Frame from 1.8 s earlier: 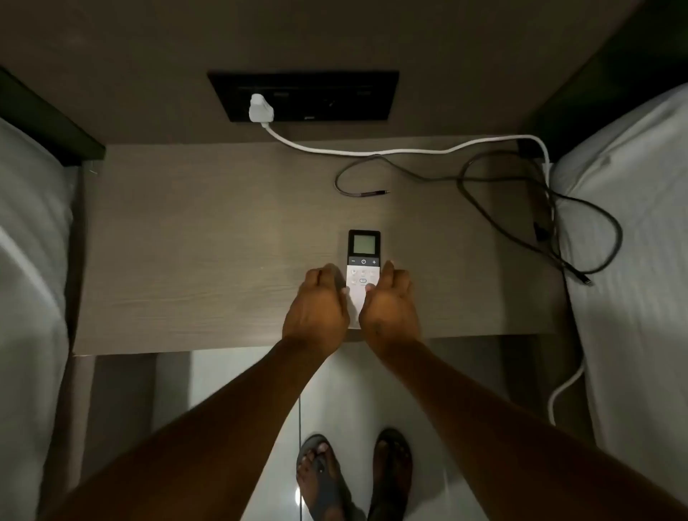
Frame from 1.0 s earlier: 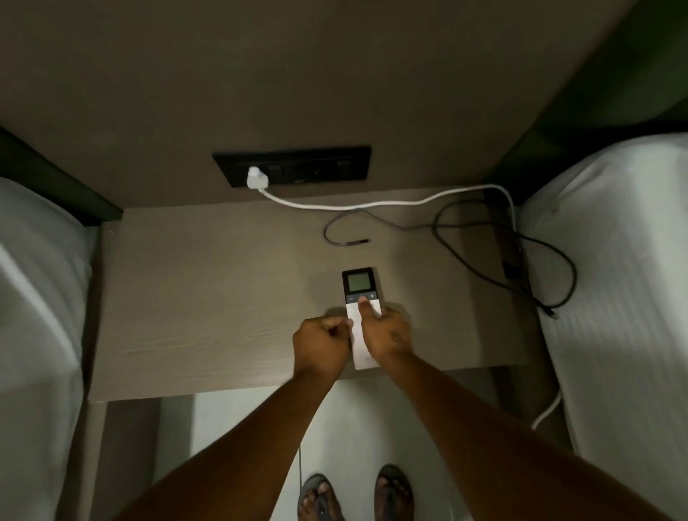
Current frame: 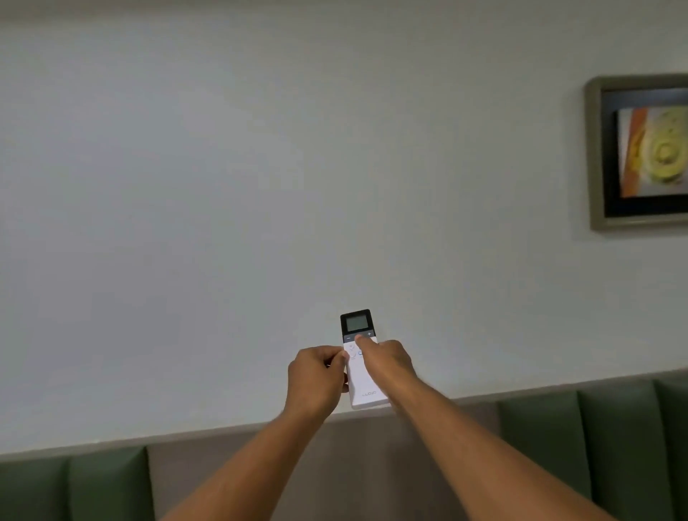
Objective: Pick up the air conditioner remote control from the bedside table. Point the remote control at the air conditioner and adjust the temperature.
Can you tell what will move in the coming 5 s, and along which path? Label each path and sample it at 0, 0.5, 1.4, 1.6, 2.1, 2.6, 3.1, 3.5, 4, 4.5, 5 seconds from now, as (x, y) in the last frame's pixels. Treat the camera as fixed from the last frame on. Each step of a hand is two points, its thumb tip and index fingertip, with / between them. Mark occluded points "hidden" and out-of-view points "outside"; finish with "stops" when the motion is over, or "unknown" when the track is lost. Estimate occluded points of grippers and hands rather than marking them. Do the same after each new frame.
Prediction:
white and black air conditioner remote: (363, 358) (286, 326) hidden hidden hidden hidden hidden hidden hidden hidden hidden
left hand: (341, 355)/(358, 358) (244, 321)/(260, 324) unknown
right hand: (360, 338)/(360, 357) (269, 305)/(268, 325) unknown

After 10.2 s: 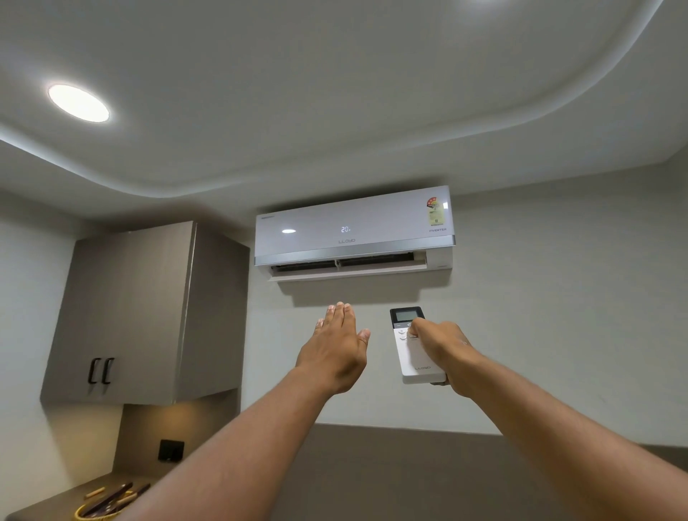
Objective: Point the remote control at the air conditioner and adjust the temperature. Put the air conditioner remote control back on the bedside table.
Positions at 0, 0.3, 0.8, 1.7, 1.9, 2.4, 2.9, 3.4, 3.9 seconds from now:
white and black air conditioner remote: (415, 345) (411, 345) (444, 350) outside hidden hidden hidden hidden hidden
left hand: (362, 330)/(347, 305) (359, 330)/(344, 305) (391, 331)/(375, 306) outside outside unknown
right hand: (415, 333)/(412, 343) (410, 334)/(407, 344) (445, 339)/(441, 349) outside unknown

